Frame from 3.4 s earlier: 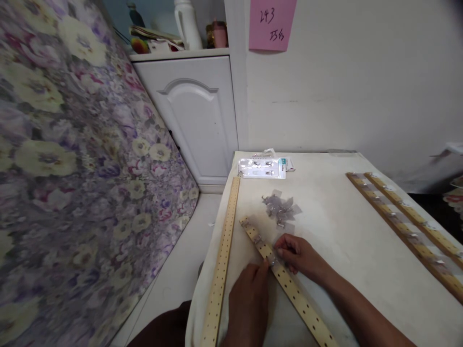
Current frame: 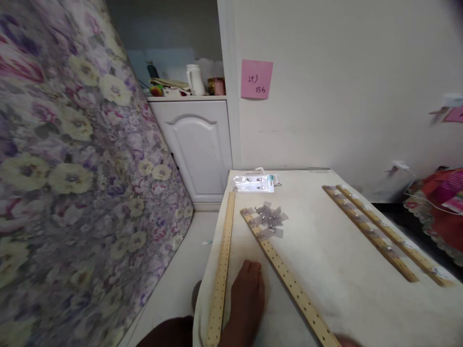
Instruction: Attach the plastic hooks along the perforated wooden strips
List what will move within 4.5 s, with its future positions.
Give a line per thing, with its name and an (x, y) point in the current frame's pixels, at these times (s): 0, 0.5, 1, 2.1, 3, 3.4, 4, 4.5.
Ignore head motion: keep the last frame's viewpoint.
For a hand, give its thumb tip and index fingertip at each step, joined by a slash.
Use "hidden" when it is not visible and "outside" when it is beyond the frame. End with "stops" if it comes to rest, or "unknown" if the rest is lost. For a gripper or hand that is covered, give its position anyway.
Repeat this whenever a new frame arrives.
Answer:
clear plastic hook: hidden hidden hidden (283, 228) (265, 253) stops
left hand: (257, 273)/(264, 274) (259, 272)/(265, 273) (259, 271)/(264, 268) (260, 268)/(265, 269) (258, 268)/(260, 259) stops

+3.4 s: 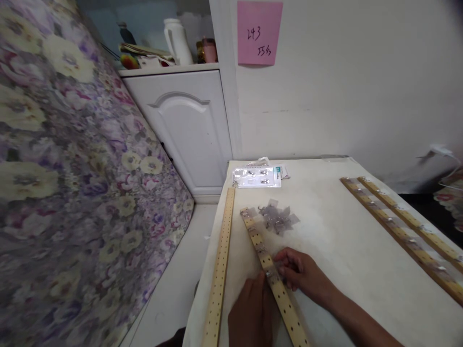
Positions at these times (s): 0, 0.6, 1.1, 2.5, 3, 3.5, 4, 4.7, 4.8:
clear plastic hook: hidden hidden hidden hidden hidden hidden (292, 223) (301, 256) (296, 273)
left hand: (263, 291)/(266, 275) (264, 292)/(267, 274) (264, 294)/(268, 274) (265, 292)/(268, 273) (265, 291)/(267, 272) (267, 296)/(273, 288) (261, 299)/(271, 289) (277, 305)/(278, 290) (286, 312)/(276, 279)
right hand: (280, 272)/(277, 266) (281, 272)/(279, 267) (282, 272)/(279, 268) (274, 269)/(279, 266) (280, 262)/(282, 265) (288, 256)/(288, 260) (294, 230)/(293, 226) (313, 269)/(305, 268) (312, 288)/(302, 286)

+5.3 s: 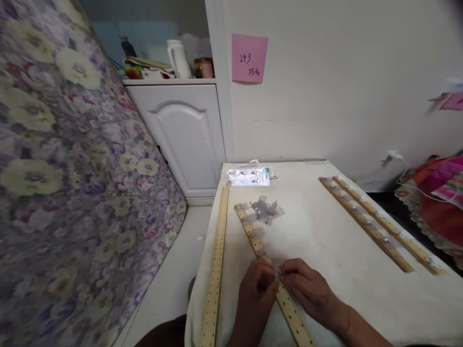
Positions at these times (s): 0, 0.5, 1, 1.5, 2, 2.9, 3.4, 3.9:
left hand: (277, 283)/(277, 283) (276, 288)/(267, 286) (272, 291)/(269, 282) (269, 291)/(270, 283) (268, 285)/(272, 286) (268, 283)/(272, 286) (268, 284)/(273, 285) (269, 283)/(275, 279)
right hand: (291, 284)/(278, 285) (296, 284)/(288, 277) (285, 274)/(286, 268) (283, 272)/(283, 267) stops

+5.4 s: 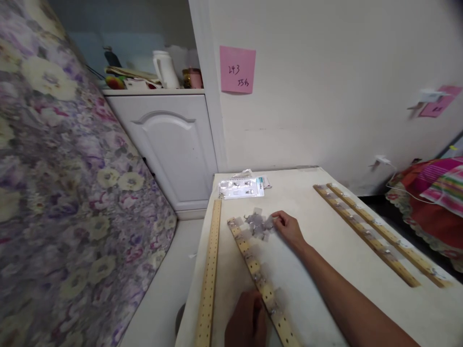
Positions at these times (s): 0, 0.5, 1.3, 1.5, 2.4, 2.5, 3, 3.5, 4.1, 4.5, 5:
clear plastic hook: (269, 223) (275, 226) (282, 317) (284, 319) (299, 343) stops
left hand: (261, 308)/(264, 303) (261, 308)/(264, 303) (290, 341)/(278, 310) (292, 344)/(279, 311) outside/(280, 330) outside/(281, 334) outside outside outside stops
right hand: (275, 220)/(273, 217) (281, 226)/(280, 227) (306, 327)/(293, 326) (310, 322)/(301, 314) (310, 335)/(304, 323) (310, 336)/(304, 324) (316, 340)/(305, 322) (319, 342)/(305, 324) (320, 341)/(303, 323) (319, 341)/(305, 325) (312, 340)/(304, 326)

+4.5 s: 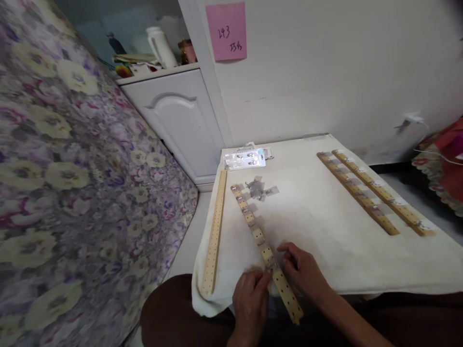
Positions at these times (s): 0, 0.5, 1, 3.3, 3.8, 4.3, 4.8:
clear plastic hook: (272, 191) (272, 191) (272, 191) (274, 194) (305, 248) (288, 287) (287, 289)
right hand: (286, 260)/(278, 252) (282, 260)/(278, 253) (283, 260)/(279, 253) (282, 193)/(281, 193) (312, 244)/(313, 248) (297, 280)/(297, 283) (296, 279)/(295, 282)

